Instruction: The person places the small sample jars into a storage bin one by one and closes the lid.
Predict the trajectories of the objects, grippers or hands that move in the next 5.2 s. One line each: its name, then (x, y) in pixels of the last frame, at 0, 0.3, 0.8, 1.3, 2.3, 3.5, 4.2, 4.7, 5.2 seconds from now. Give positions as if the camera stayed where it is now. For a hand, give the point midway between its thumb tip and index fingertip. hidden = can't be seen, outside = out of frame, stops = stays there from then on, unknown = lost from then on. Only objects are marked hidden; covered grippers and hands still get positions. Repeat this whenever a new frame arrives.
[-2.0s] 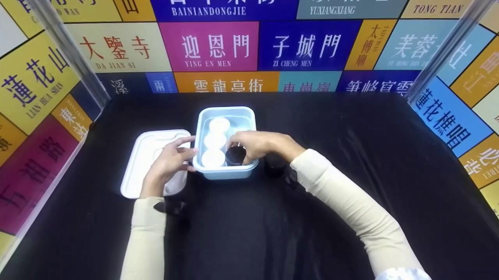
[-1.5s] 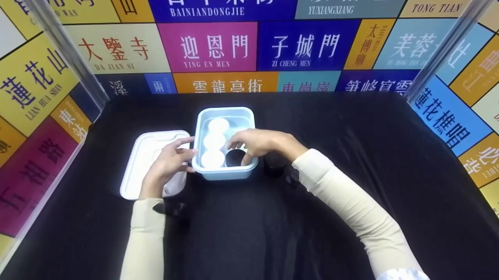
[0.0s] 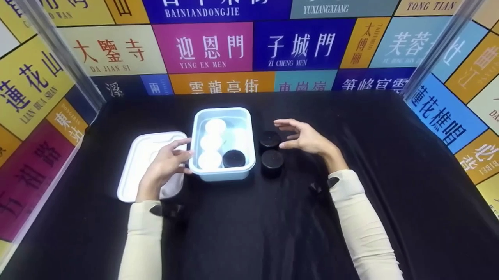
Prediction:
small black jar: (270, 141) (270, 141) (270, 140) (270, 133) (260, 119) (237, 129) (233, 137) (233, 141) (233, 143)
right hand: (281, 131) (279, 136) (276, 137) (277, 129) (264, 114) (241, 125) (240, 135) (240, 139) (238, 139)

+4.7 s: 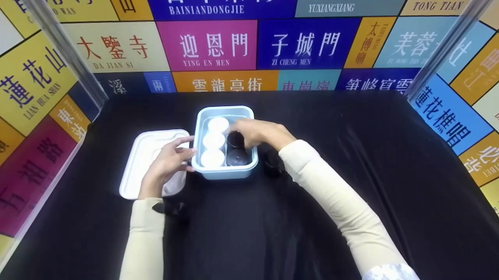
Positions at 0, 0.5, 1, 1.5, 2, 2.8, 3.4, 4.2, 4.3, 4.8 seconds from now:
small black jar: (271, 163) (271, 163) (271, 163) (271, 163) (271, 163) (276, 160) (279, 151) (272, 129) (270, 125) (260, 118)
right hand: (243, 138) (241, 137) (244, 132) (260, 133) (274, 147) (277, 158) (280, 149) (274, 123) (271, 120) (262, 112)

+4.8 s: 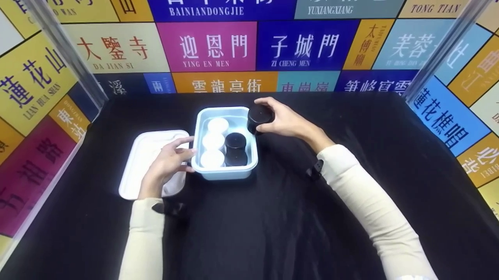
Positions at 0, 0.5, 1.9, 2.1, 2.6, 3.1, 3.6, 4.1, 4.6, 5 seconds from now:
small black jar: (260, 118) (250, 114) (236, 119) (236, 121) (234, 125) stops
left hand: (200, 142) (200, 142) (201, 141) (201, 141) (201, 141) (201, 141) (193, 140) (151, 144) (130, 152) (130, 163)
right hand: (261, 112) (251, 109) (243, 115) (243, 118) (242, 123) (242, 124) (234, 115) (201, 133) (189, 183) (187, 173)

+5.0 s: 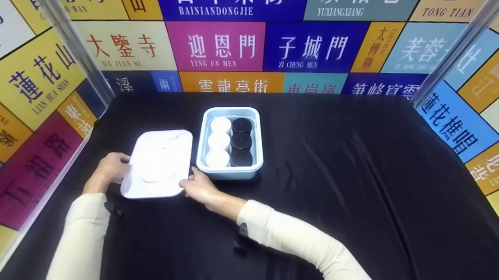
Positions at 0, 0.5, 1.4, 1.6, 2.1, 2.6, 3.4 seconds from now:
white plastic bin lid: (158, 163) (147, 169) (178, 99) (189, 102) (218, 122) (226, 137) (230, 138)
left hand: (136, 160) (123, 163) (139, 100) (153, 100) (182, 124) (196, 139) (207, 147)
right hand: (192, 172) (178, 186) (234, 104) (246, 99) (262, 110) (265, 138) (263, 141)

